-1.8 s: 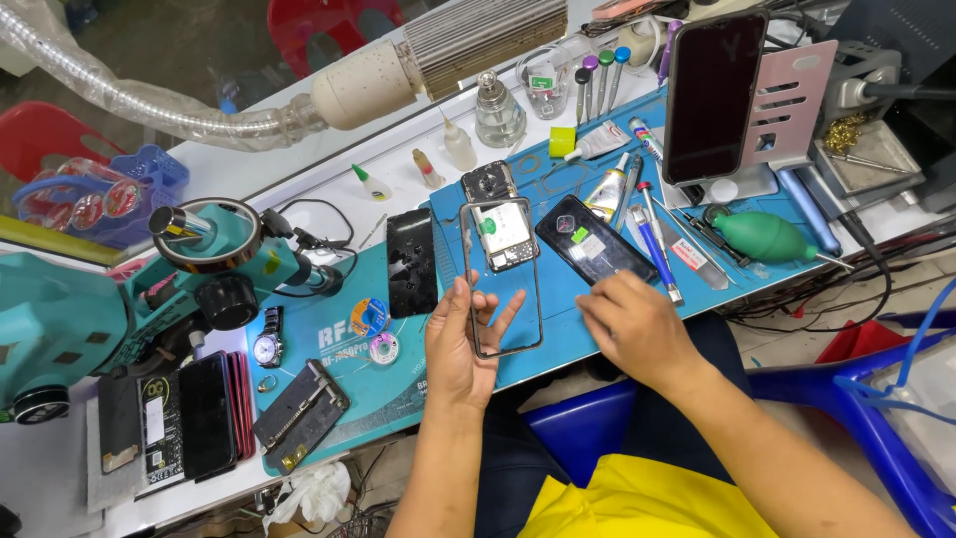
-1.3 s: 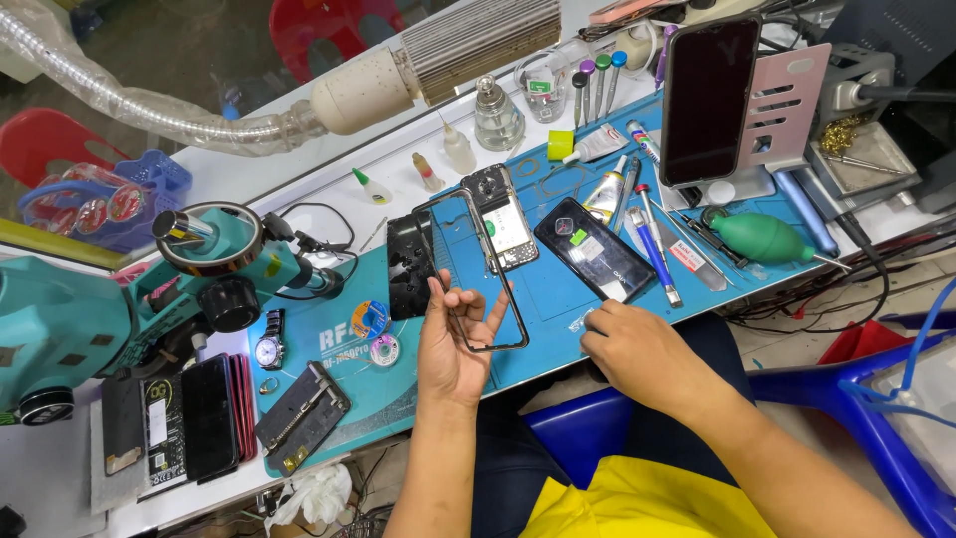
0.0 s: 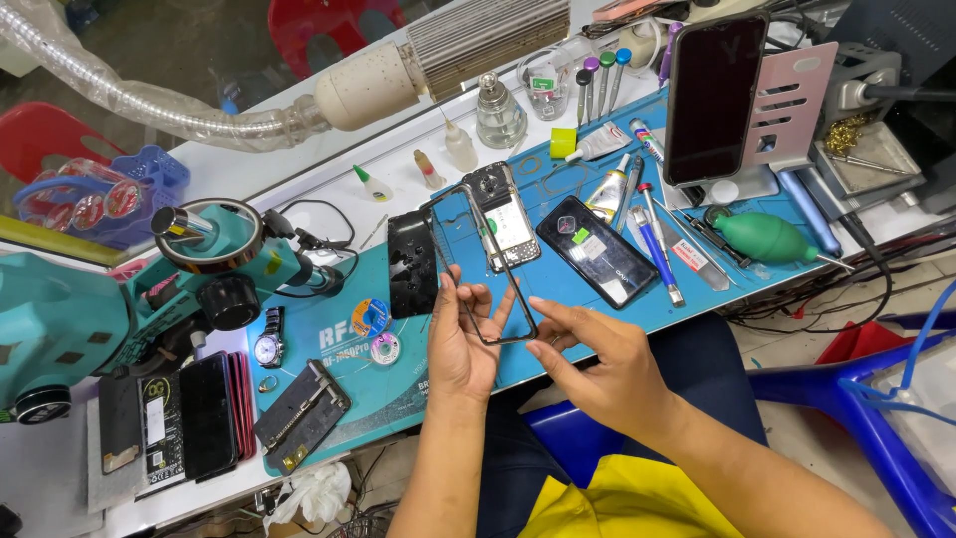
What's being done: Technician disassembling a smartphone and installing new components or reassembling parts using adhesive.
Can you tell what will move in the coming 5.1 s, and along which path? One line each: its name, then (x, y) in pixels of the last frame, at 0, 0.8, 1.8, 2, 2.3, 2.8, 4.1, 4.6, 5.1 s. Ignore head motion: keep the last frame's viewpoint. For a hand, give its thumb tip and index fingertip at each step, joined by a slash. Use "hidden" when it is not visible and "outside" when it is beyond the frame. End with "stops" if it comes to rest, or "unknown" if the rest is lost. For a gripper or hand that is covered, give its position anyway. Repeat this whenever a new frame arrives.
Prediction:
black rectangular phone frame: (484, 266) (505, 259) (521, 268) (520, 267) (512, 259) (501, 262) (521, 268) (497, 275) (514, 275)
black phone back cover: (596, 251) (596, 251) (596, 251) (596, 251) (596, 251) (596, 251) (596, 251) (591, 250) (531, 270)
left hand: (443, 281)/(457, 270) (481, 280)/(465, 247) (518, 292)/(486, 255) (516, 287)/(486, 256) (511, 282)/(479, 254) (504, 275)/(471, 251) (502, 296)/(476, 270) (481, 303)/(454, 280) (507, 302)/(479, 276)
right hand: (537, 341)/(530, 302) (578, 296)/(567, 274) (582, 294)/(569, 284) (581, 295)/(569, 284) (577, 300)/(569, 281) (589, 293)/(578, 274) (592, 297)/(586, 276) (596, 292)/(607, 259) (552, 319)/(554, 278)

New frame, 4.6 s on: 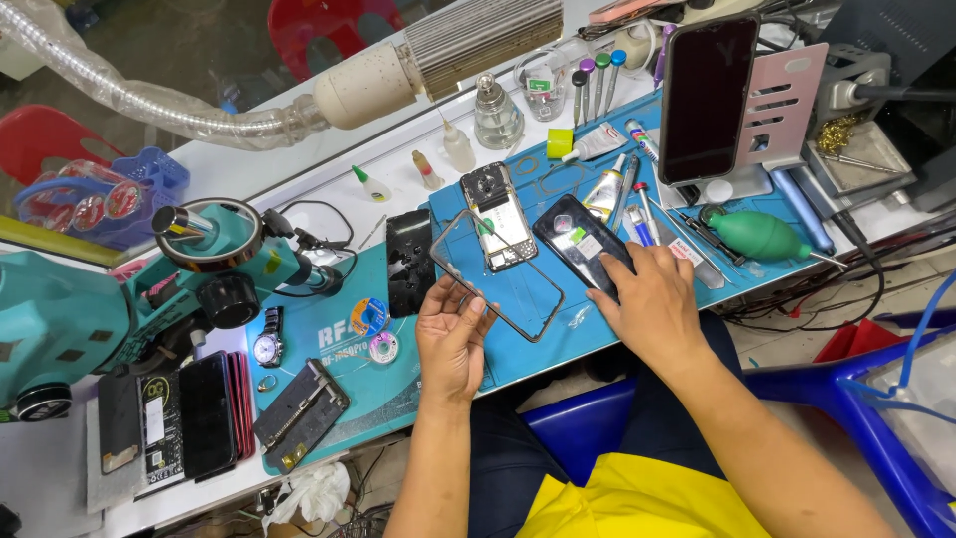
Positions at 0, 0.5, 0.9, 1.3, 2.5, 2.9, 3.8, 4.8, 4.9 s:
black rectangular phone frame: (496, 275) (513, 275) (514, 278) (515, 274) (522, 285) (521, 281) (524, 277) (520, 325) (520, 325)
black phone back cover: (589, 248) (526, 266) (521, 272) (564, 241) (602, 238) stops
left hand: (480, 302)/(454, 280) (506, 301)/(479, 276) (509, 303)/(481, 277) (498, 303)/(473, 277) (500, 309)/(477, 281) (504, 309)/(479, 283) (504, 306)/(486, 282) (333, 315)/(315, 298) (349, 317)/(321, 301)
right hand: (595, 292)/(605, 259) (551, 317)/(553, 277) (542, 326)/(542, 289) (594, 288)/(583, 263) (632, 257)/(657, 223) (539, 348)/(556, 272) (547, 335)/(564, 265) (553, 363)/(538, 304) (550, 366)/(536, 300)

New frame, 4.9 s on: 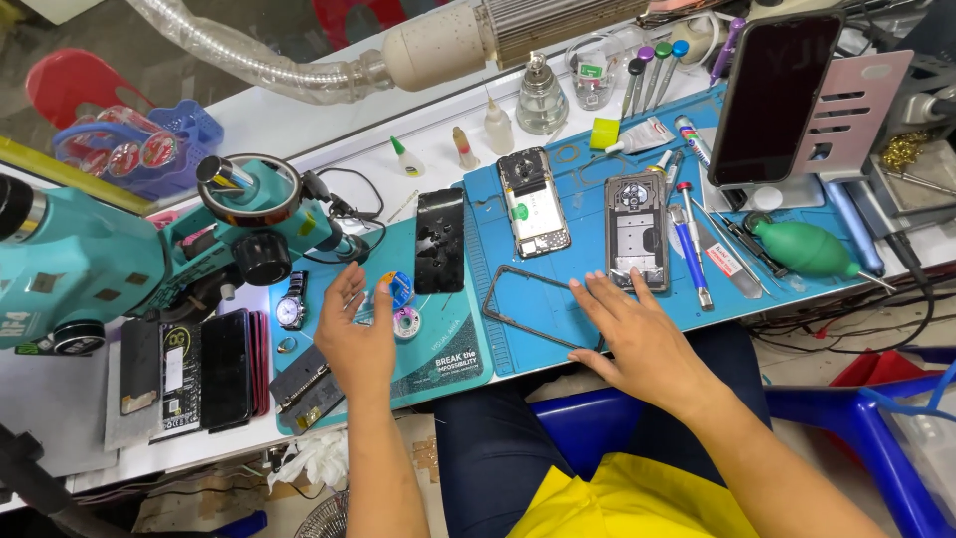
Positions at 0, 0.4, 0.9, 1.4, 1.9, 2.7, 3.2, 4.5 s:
small white glue bottle with green cap: (406, 158) (406, 158) (402, 153) (534, 360) (477, 345) (470, 265) (468, 264) (472, 255)
left hand: (379, 286)/(352, 267) (372, 286)/(358, 261) (404, 148)/(393, 123) (522, 362)/(529, 348) (418, 344)/(454, 348) (400, 297)/(428, 297) (400, 297)/(427, 293) (440, 236)/(472, 233)
right hand: (573, 356)/(567, 288) (585, 330)/(583, 281) (609, 334)/(608, 294) (521, 375)/(515, 372) (482, 362)/(488, 331) (473, 273)/(477, 264) (473, 271)/(474, 259) (469, 250)/(468, 262)

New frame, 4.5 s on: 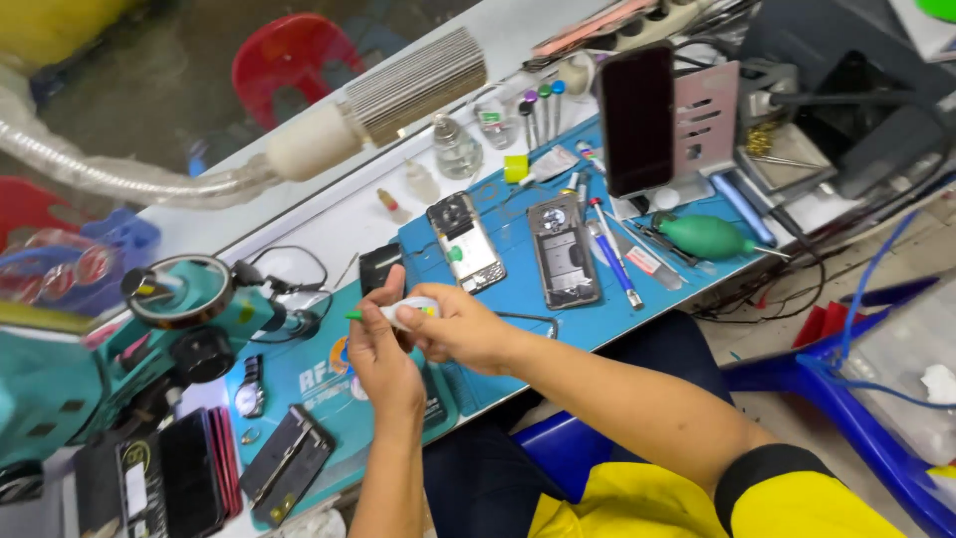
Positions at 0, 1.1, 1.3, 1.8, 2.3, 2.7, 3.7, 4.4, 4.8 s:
black rectangular phone frame: (511, 335) (511, 335) (511, 335) (511, 335) (511, 335) (476, 343) (459, 334) (424, 401) (425, 400)
small white glue bottle with green cap: (402, 312) (325, 234) stops
thin black applicator tool: hidden hidden hidden hidden (557, 261) (509, 325) (502, 321) (414, 304) (392, 320)
green rubber air blower: (705, 236) (725, 247) (718, 246) (732, 248) (672, 242) stops
left hand: (365, 301)/(396, 292) (337, 222)/(325, 229) (343, 230)/(322, 241) (379, 248)/(318, 229) (430, 384)/(414, 363) (490, 420)/(484, 402) (361, 352)/(409, 303) (333, 415)/(371, 366) (335, 415)/(372, 364)
right hand: (398, 308)/(401, 319) (671, 259)/(656, 258) (654, 262)/(645, 263) (661, 232)/(665, 231) (566, 278)/(564, 258) (505, 385)/(525, 332) (492, 371)/(514, 336) (429, 301)/(429, 302) (420, 306)/(406, 314)

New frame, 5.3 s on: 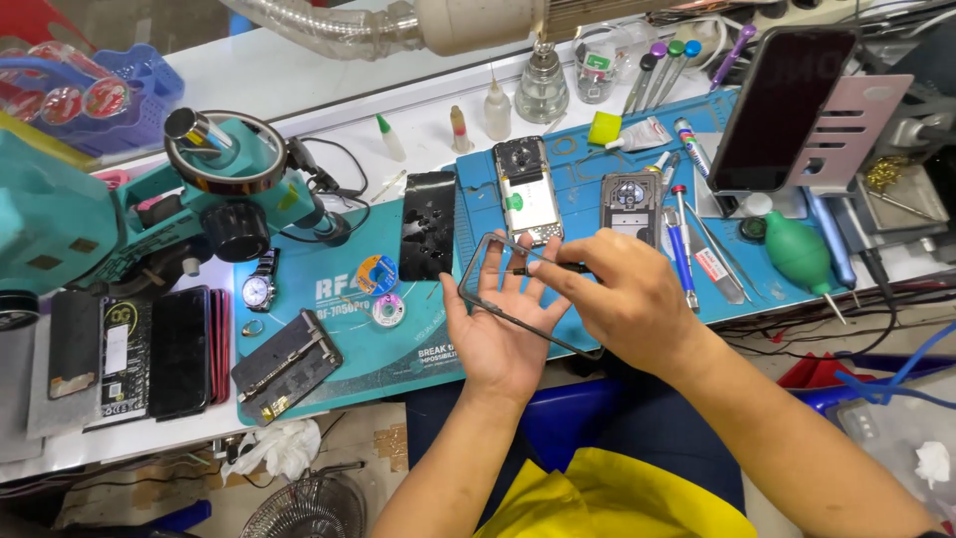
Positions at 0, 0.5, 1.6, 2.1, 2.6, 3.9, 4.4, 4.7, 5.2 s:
black rectangular phone frame: (530, 296) (539, 280) (467, 330) (518, 298) (536, 293) (451, 340) (470, 305) (548, 271) (558, 266)
thin black applicator tool: (541, 269) (537, 279) (450, 248) (527, 242) (542, 239) (466, 245) (501, 216) (559, 234) (567, 240)
left hand: (439, 275)/(499, 235) (454, 265)/(522, 228) (375, 319)/(421, 283) (425, 285)/(479, 241) (443, 275)/(503, 228) (355, 344)/(403, 301) (371, 305)/(419, 257) (457, 256)/(515, 217) (475, 250)/(535, 222)
right hand: (567, 266)/(525, 271) (588, 268)/(514, 266) (489, 242)/(470, 248) (554, 245)/(520, 240) (569, 241)/(537, 240) (499, 245)/(479, 238) (528, 215)/(514, 220) (579, 244)/(545, 247) (589, 246)/(557, 241)

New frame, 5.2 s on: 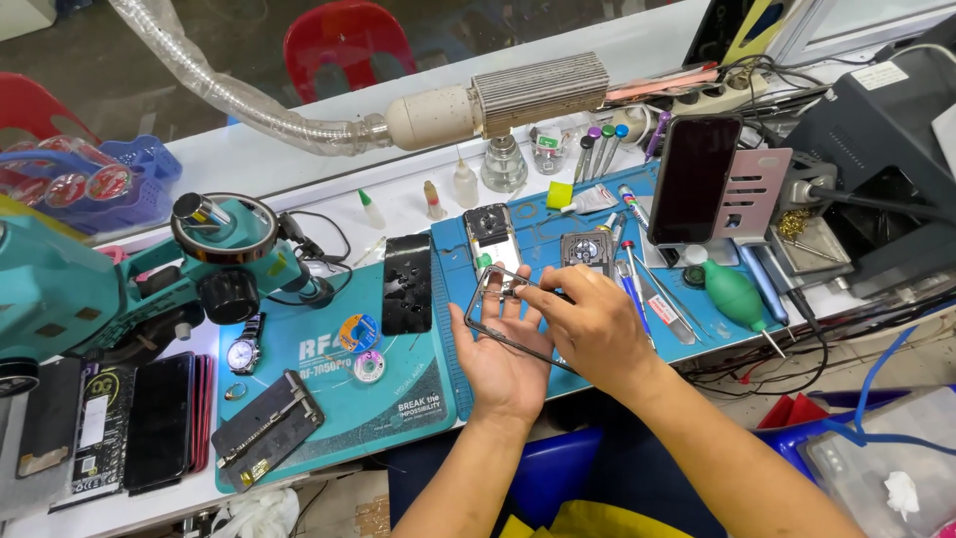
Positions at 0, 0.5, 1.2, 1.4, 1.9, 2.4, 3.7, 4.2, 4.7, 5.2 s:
black rectangular phone frame: (526, 317) (512, 317) (431, 370) (440, 351) (460, 327) (443, 359) (463, 346) (447, 347) (428, 370) (445, 345)
thin black applicator tool: (526, 291) (505, 315) (436, 299) (443, 303) (455, 331) (455, 290) (459, 298) (470, 292) (433, 303) (461, 302)
left hand: (448, 305)/(500, 278) (437, 308)/(490, 278) (344, 369)/(387, 331) (353, 351)/(398, 312) (384, 322)/(434, 284) (358, 353)/(403, 315) (376, 343)/(426, 295) (357, 347)/(406, 302) (343, 366)/(390, 331) (358, 346)/(406, 301)
right hand: (546, 296)/(517, 293) (526, 314)/(496, 312) (463, 294)/(448, 302) (468, 298)/(450, 304) (467, 325)/(435, 333) (480, 285)/(458, 290) (483, 302)/(458, 299) (495, 294)/(469, 291) (461, 298)/(442, 302) (479, 304)/(459, 303)

